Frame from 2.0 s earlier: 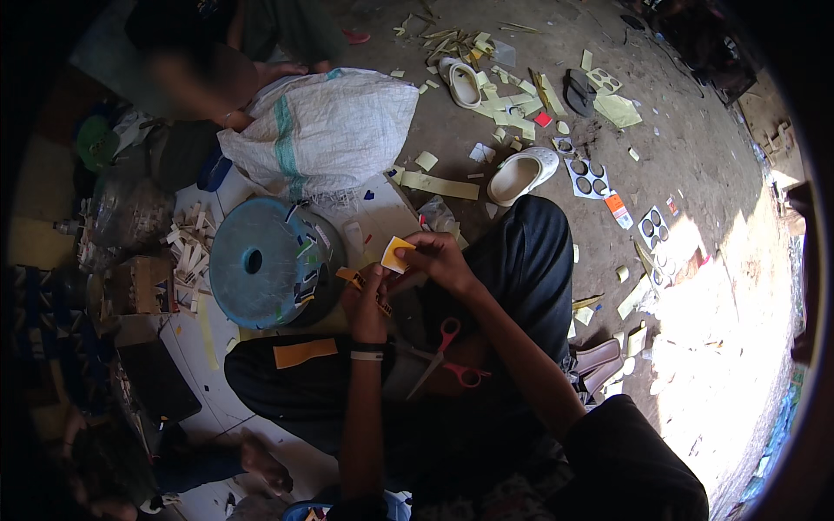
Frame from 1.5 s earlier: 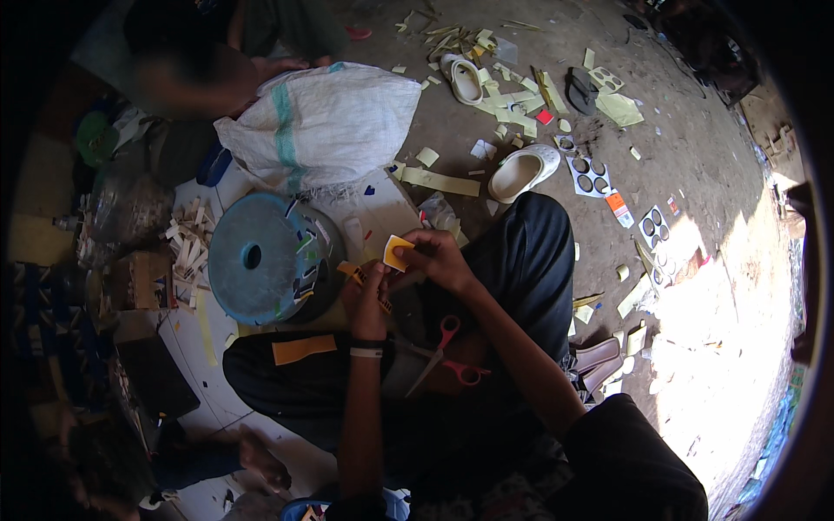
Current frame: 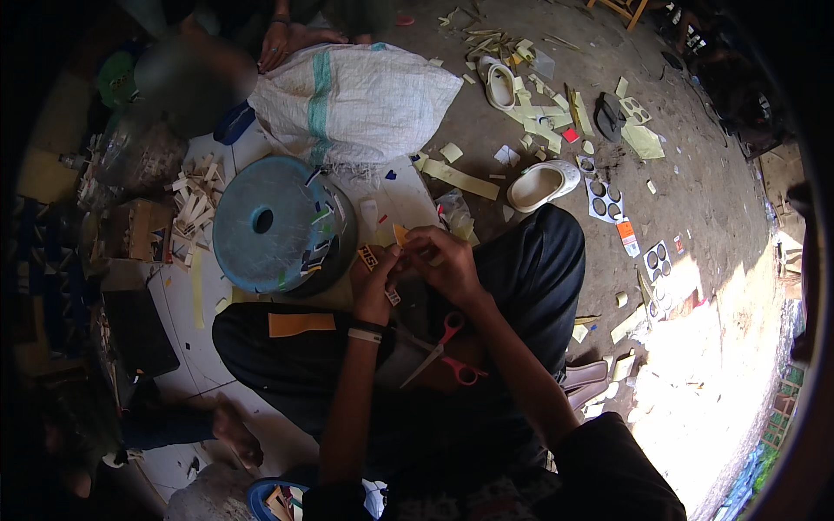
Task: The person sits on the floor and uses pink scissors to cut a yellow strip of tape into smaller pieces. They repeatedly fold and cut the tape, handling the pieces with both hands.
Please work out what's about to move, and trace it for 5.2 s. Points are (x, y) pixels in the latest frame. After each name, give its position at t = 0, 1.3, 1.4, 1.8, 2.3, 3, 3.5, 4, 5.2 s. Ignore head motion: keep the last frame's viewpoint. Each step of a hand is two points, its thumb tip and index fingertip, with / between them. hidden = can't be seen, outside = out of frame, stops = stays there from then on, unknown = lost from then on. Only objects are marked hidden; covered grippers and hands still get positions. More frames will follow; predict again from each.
small yellow tape square: (400, 234) (403, 234) (403, 234) (402, 233) (403, 233) (404, 234) (398, 248) (400, 246) (424, 238)
yellow U-shaped frame with black lettering: (379, 274) (378, 274) (379, 274) (379, 274) (380, 274) (368, 266) (372, 270) (373, 268) (393, 260)
left hand: (395, 249)/(385, 256) (395, 250)/(386, 254) (396, 250)/(387, 253) (396, 248)/(389, 252) (396, 249)/(390, 248) (389, 250)/(383, 246) (386, 246)/(385, 240) (388, 244)/(383, 236) (384, 246)/(393, 259)
right hand: (411, 254)/(411, 236) (414, 252)/(413, 236) (415, 252)/(414, 238) (416, 251)/(413, 237) (414, 252)/(413, 240) (463, 210)/(476, 201) (417, 262)/(411, 247) (415, 248)/(416, 244) (437, 231)/(429, 230)

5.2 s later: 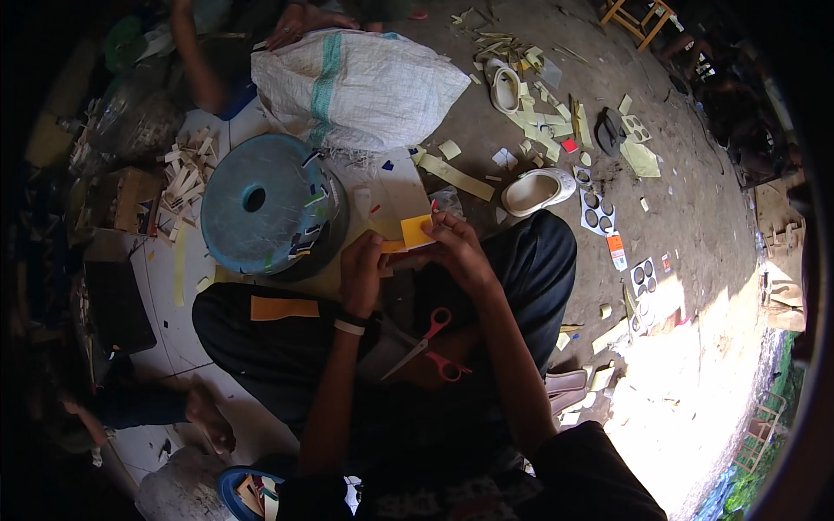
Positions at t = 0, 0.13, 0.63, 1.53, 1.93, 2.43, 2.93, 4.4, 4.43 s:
small yellow tape square: (417, 232) (415, 236) (404, 241) (401, 245) (398, 245) (398, 245) (402, 244) (425, 221) (426, 220)
yellow U-shaped frame with black lettering: (383, 251) (382, 250) (382, 254) (379, 255) (376, 255) (378, 255) (384, 256) (409, 244) (408, 244)
left hand: (376, 236)/(383, 250) (375, 235)/(381, 249) (377, 238)/(382, 247) (382, 242)/(381, 250) (388, 244)/(381, 247) (380, 244)/(378, 252) (386, 242)/(385, 254) (412, 251)/(408, 243) (412, 251)/(408, 243)
right hand: (430, 225)/(423, 224) (428, 230)/(419, 227) (415, 236)/(410, 235) (411, 239)/(409, 240) (411, 241)/(410, 243) (400, 247)/(398, 234) (397, 259)/(401, 219) (420, 233)/(422, 206) (421, 231)/(424, 206)

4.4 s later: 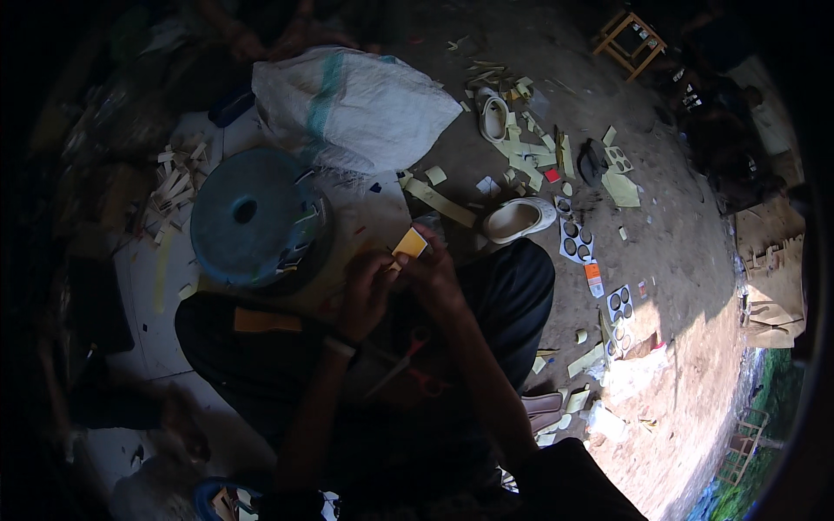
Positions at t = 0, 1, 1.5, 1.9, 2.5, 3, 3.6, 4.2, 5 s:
small yellow tape square: (410, 244) (408, 241) (405, 247) (398, 251) (391, 258) (394, 255) (383, 249) (388, 249) (388, 256)
yellow U-shaped frame with black lettering: (392, 266) (391, 263) (388, 268) (382, 273) (377, 283) (380, 278) (371, 275) (375, 276) (381, 285)
left hand: (395, 273)/(392, 265) (394, 269)/(388, 258) (382, 261)/(390, 261) (373, 259)/(388, 267) (377, 254)/(387, 262) (381, 259)/(384, 260) (371, 255)/(370, 258) (378, 257)/(377, 255) (389, 258)/(388, 263)
right hand: (405, 254)/(409, 229) (403, 256)/(411, 226) (399, 262)/(413, 228) (394, 262)/(409, 233) (406, 258)/(402, 249) (392, 262)/(403, 243) (416, 246)/(432, 231) (392, 262)/(393, 251) (397, 265)/(404, 253)

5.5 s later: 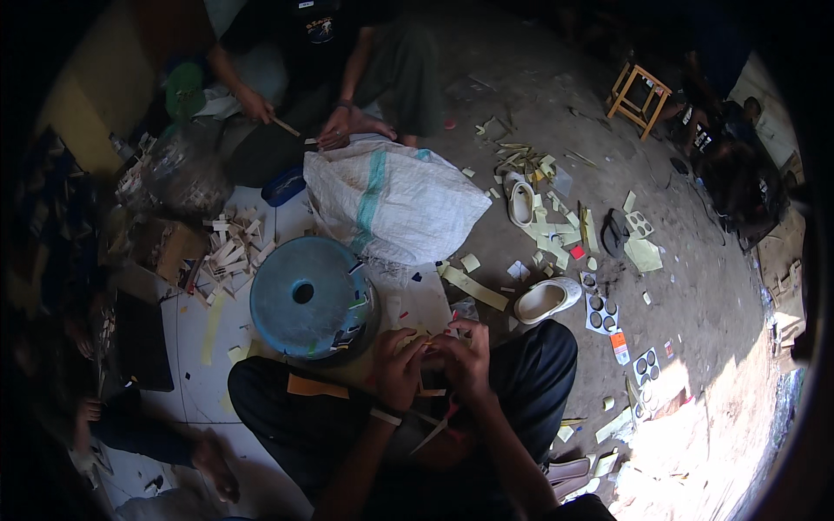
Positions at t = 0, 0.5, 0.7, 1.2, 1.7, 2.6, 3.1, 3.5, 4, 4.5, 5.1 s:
yellow U-shaped frame with black lettering: (425, 365) (416, 361) (426, 355) (417, 353) (422, 353) (443, 338) (440, 331) (431, 341) (436, 333) (440, 332) (447, 329)
left hand: (421, 348)/(421, 337) (396, 335)/(394, 332) (404, 337)/(398, 333) (398, 337)/(397, 334) (401, 336)/(400, 336) (413, 352)/(418, 343) (423, 350)/(428, 342) (424, 346)/(430, 340) (417, 341)/(418, 335) (417, 343)/(416, 339) (423, 343)/(419, 348)
right hand: (442, 347)/(440, 338) (423, 360)/(420, 337) (414, 358)/(413, 343) (419, 365)/(416, 352) (428, 366)/(417, 349) (437, 348)/(427, 337) (443, 334)/(425, 333) (444, 335)/(429, 337) (443, 332)/(431, 335) (440, 332)/(431, 333) (453, 328)/(441, 324)

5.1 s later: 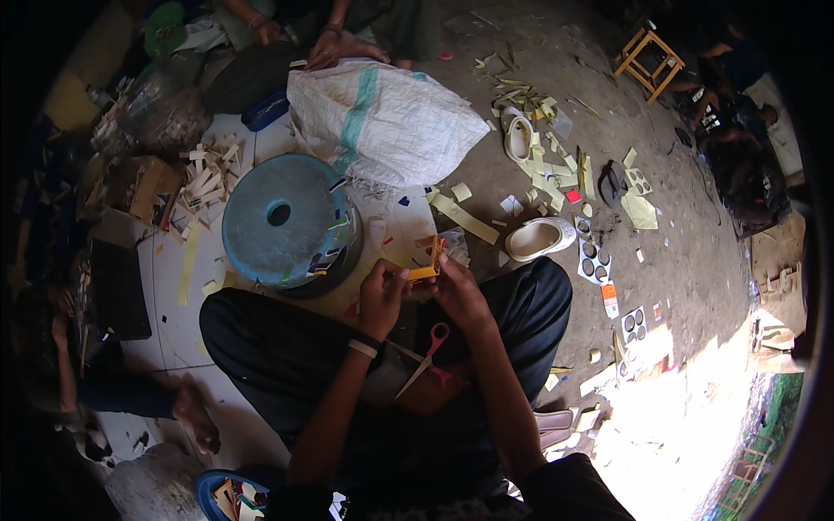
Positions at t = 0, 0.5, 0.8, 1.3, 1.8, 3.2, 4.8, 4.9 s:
yellow U-shaped frame with black lettering: (435, 258) (430, 246) (426, 242) (427, 242) (430, 243) (417, 240) (441, 239) (441, 238)
left hand: (408, 272)/(404, 277) (420, 284)/(418, 278) (419, 280)/(421, 275) (416, 282)/(425, 273) (419, 284)/(418, 278) (415, 281)/(417, 282) (388, 273)/(387, 266) (383, 272)/(382, 265)
right hand: (442, 257)/(429, 252) (442, 259)/(431, 251) (434, 261)/(427, 248) (437, 264)/(430, 246) (439, 259)/(431, 250) (422, 273)/(414, 268) (436, 264)/(434, 259) (436, 262)/(435, 257)

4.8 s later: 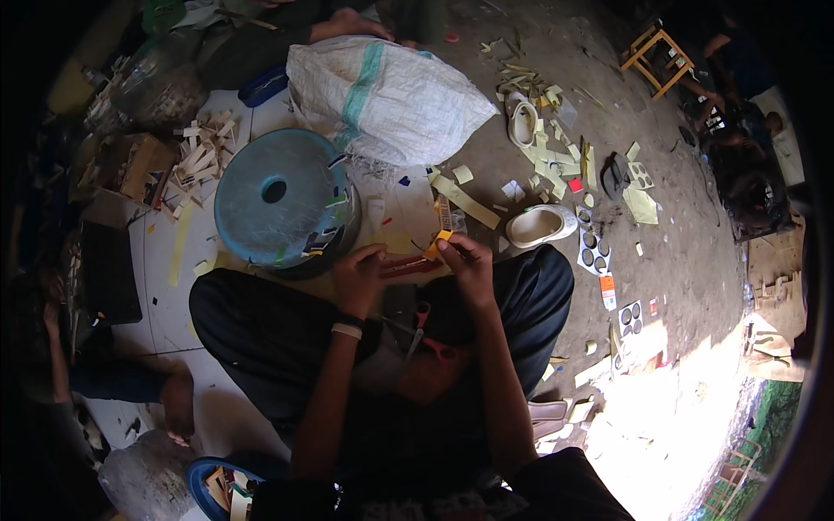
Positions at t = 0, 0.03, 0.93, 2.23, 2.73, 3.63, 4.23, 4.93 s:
pink-handled scissors: (421, 335) (421, 335) (421, 335) (421, 335) (424, 336) (448, 278) (407, 317) (402, 285)
long yellow tape strip: hidden hidden (310, 283) (385, 274) (373, 253) (385, 247) (382, 239) (398, 253)
yellow U-shaped frame with black lettering: (443, 221) (442, 220) (404, 229) (401, 220) stops
left hand: (386, 255)/(386, 247) (381, 254)/(380, 247) (329, 293)/(323, 285) (374, 268)/(368, 249) (359, 258)/(355, 243) (367, 252)/(361, 237) (363, 249)/(354, 242) (380, 261)/(368, 248)
right hand: (437, 246)/(434, 241) (437, 245)/(435, 240) (424, 260)/(420, 249) (395, 270)/(391, 261) (438, 354)/(418, 318) (445, 298)/(450, 258) (406, 328)/(404, 296) (404, 315)/(403, 283)

